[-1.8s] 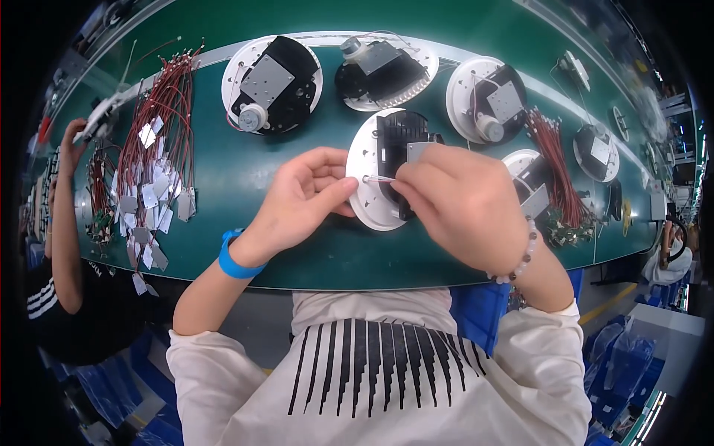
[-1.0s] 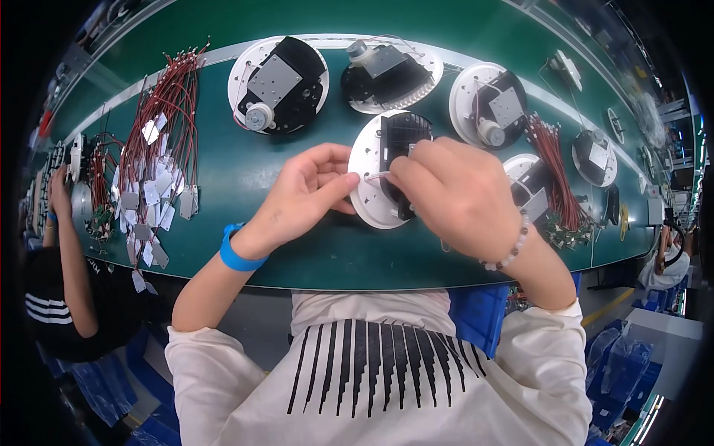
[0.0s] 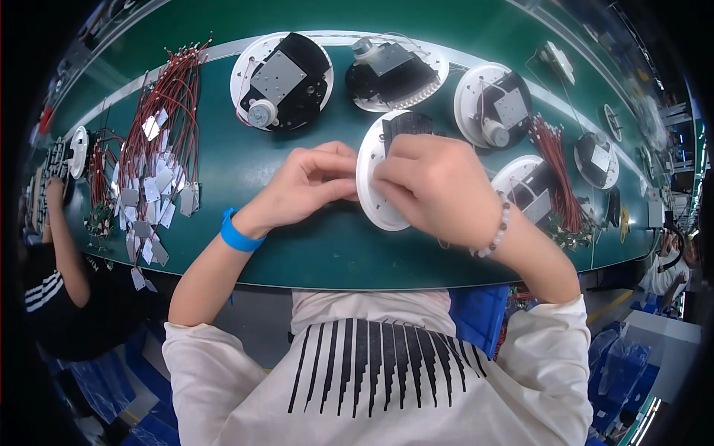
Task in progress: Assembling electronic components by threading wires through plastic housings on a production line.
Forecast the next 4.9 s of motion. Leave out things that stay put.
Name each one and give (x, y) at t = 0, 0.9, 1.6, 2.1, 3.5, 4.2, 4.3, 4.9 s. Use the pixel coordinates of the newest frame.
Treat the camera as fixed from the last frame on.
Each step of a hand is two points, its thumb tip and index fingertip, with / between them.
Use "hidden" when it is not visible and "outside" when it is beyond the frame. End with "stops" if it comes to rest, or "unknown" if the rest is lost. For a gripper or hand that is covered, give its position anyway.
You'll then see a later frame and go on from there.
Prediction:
round white housing with black motor assembly: (395, 167) (393, 224) (402, 208) (398, 223) stops
red wire with small white plate: hidden hidden hidden (126, 106) (131, 49) (442, 113) (407, 136) (490, 177)
red wire with green circuit board: hidden hidden hidden hidden (598, 177) (469, 26) (407, 81) (546, 55)
left hand: (355, 184)/(371, 165) (269, 134)/(277, 134) (208, 129)/(194, 125) (112, 99)/(118, 99) (107, 73)/(129, 50) (429, 108)/(434, 112) (394, 92)/(395, 126) (415, 257)/(392, 280)
right hand: (389, 184)/(393, 178) (368, 165)/(404, 181) (409, 143)/(413, 161) (462, 156)/(457, 150) (610, 170)/(609, 166) (476, 205)/(453, 199) (463, 205)/(434, 183) (610, 98)/(581, 100)

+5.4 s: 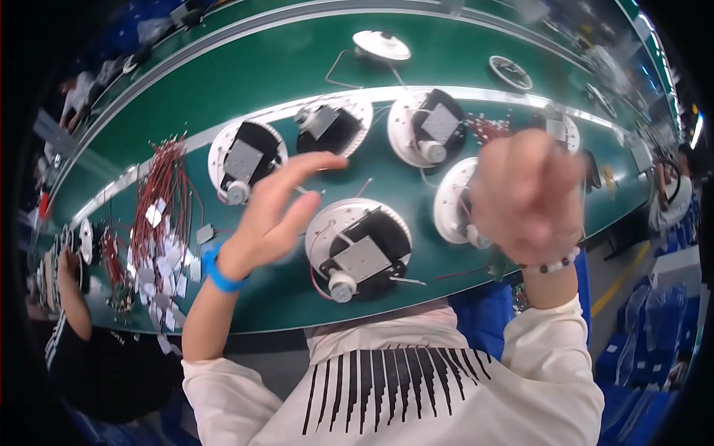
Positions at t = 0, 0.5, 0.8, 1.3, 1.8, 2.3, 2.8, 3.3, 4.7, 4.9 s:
red wire with small white plate: (474, 268) (370, 241) (386, 231) (383, 241) (353, 240) (346, 235) (343, 249) hidden hidden hidden
red wire with green circuit board: (496, 240) (333, 234) (349, 228) (368, 240) (350, 240) (346, 234) (345, 254) hidden hidden hidden
left hand: (314, 194)/(332, 159) (323, 217)/(335, 209) (332, 224)/(342, 223) (331, 215)/(339, 230) (332, 215)/(341, 232) (333, 217)/(341, 233) (333, 217)/(339, 237) (324, 221)/(341, 236) (324, 228)/(331, 224) (327, 228)/(336, 226)
right hand: (565, 162)/(519, 198) (375, 240)/(361, 230) (395, 231)/(385, 222) (403, 243)/(410, 238) (377, 233)/(392, 228) (366, 230)/(367, 222) (364, 259)/(366, 255) (350, 246)/(335, 231) (358, 235)/(354, 223) (343, 206)/(332, 190)

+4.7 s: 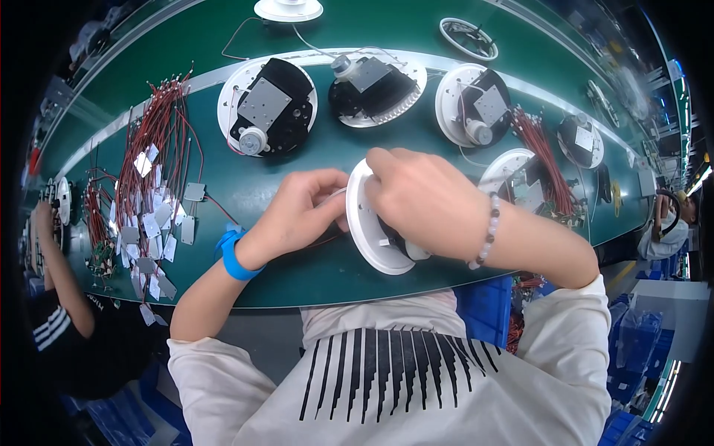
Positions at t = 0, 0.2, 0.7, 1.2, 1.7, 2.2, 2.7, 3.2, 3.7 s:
round white housing with black motor assembly: (385, 220) (389, 222) (399, 231) (404, 250) (383, 223) (389, 222) (383, 232) (383, 243) (361, 261)
red wire with small white plate: hidden hidden (385, 202) (384, 221) (380, 189) (387, 187) hidden hidden hidden
red wire with green circuit board: hidden hidden (396, 206) (400, 224) (394, 184) (399, 185) hidden hidden hidden
left hand: (351, 196)/(358, 193) (355, 197)/(363, 195) (265, 199)/(275, 192) (244, 198)/(240, 150) (341, 189)/(345, 201) (349, 187)/(356, 209) (339, 185)/(349, 195) (348, 182)/(365, 203) (362, 188)/(369, 200)
right hand: (396, 211)/(393, 197) (386, 176)/(374, 154) (376, 184)/(379, 188) (371, 202)/(395, 211) (414, 189)/(414, 163) (426, 200)/(409, 171) (388, 198)/(391, 187) (390, 195)/(376, 184) (367, 213)/(331, 154)

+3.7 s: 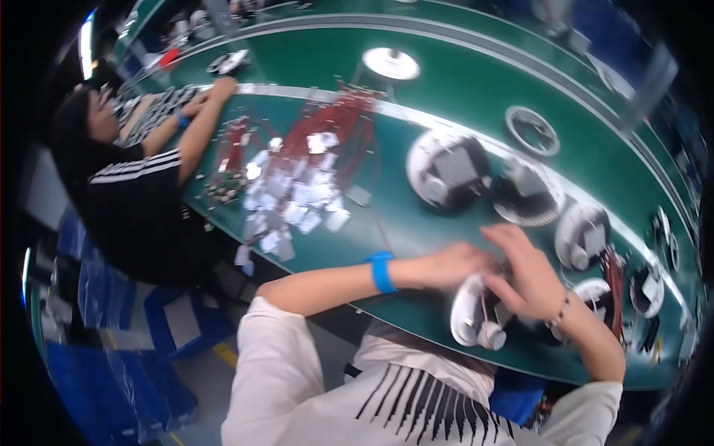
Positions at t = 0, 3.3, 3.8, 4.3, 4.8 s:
round white housing with black motor assembly: (482, 310) (205, 114) stops
round white housing with black motor assembly: (390, 62) (434, 40) (474, 101) (507, 118) (508, 119)
left hand: (490, 262)/(487, 273) (431, 56)/(420, 32) (471, 130)/(463, 85) (506, 144)/(495, 97) (510, 148)/(497, 100)

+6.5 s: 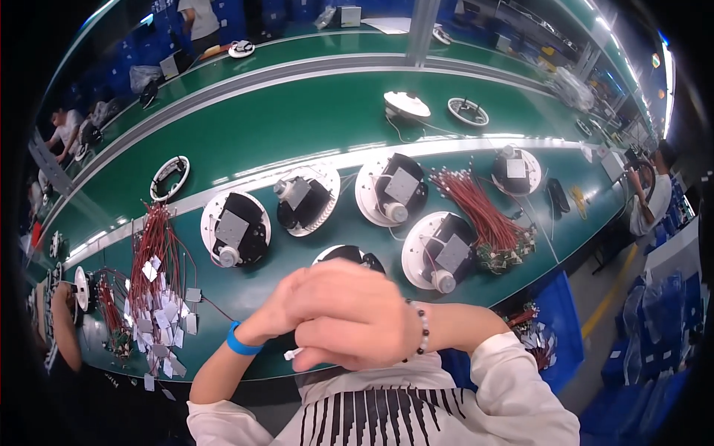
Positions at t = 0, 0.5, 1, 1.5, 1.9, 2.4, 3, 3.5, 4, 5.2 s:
round white housing with black motor assembly: (348, 265) (341, 287) (339, 284) (341, 278) (336, 280) (341, 279) (333, 275) (339, 279) (339, 281) (353, 294)
left hand: (333, 316)/(330, 277) (325, 298)/(326, 286) (321, 305)/(332, 282) (323, 297)/(331, 290) (331, 294)/(333, 292) (322, 297)/(321, 297) (305, 312)/(304, 310) (314, 313)/(315, 310) (328, 308)/(335, 300) (277, 302)/(281, 301)
right hand: (298, 355)/(303, 331) (341, 278)/(338, 275) (348, 300)/(340, 295) (333, 295)/(333, 260) (328, 283)/(310, 285) (347, 263)/(321, 235) (348, 318)/(317, 308) (353, 303)/(329, 295) (341, 306)/(319, 292) (314, 275)/(326, 265)

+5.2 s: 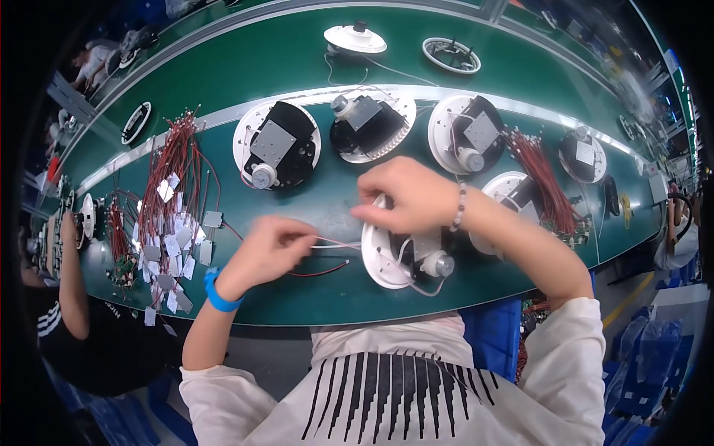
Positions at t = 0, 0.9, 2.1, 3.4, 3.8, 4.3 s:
round white housing with black motor assembly: (404, 243) (434, 209) stops
round white housing with black motor assembly: (355, 40) (355, 40) (305, 44) (369, 131) (380, 198) (394, 317)
left hand: (307, 240)/(312, 239) (272, 123)/(275, 117) (273, 62)/(281, 52) (340, 116)/(337, 125) (337, 187)/(338, 183) (348, 286)/(342, 278)
right hand: (361, 213)/(377, 204) (344, 341)/(345, 320) outside (376, 127)/(381, 121) (414, 325)/(381, 332) outside

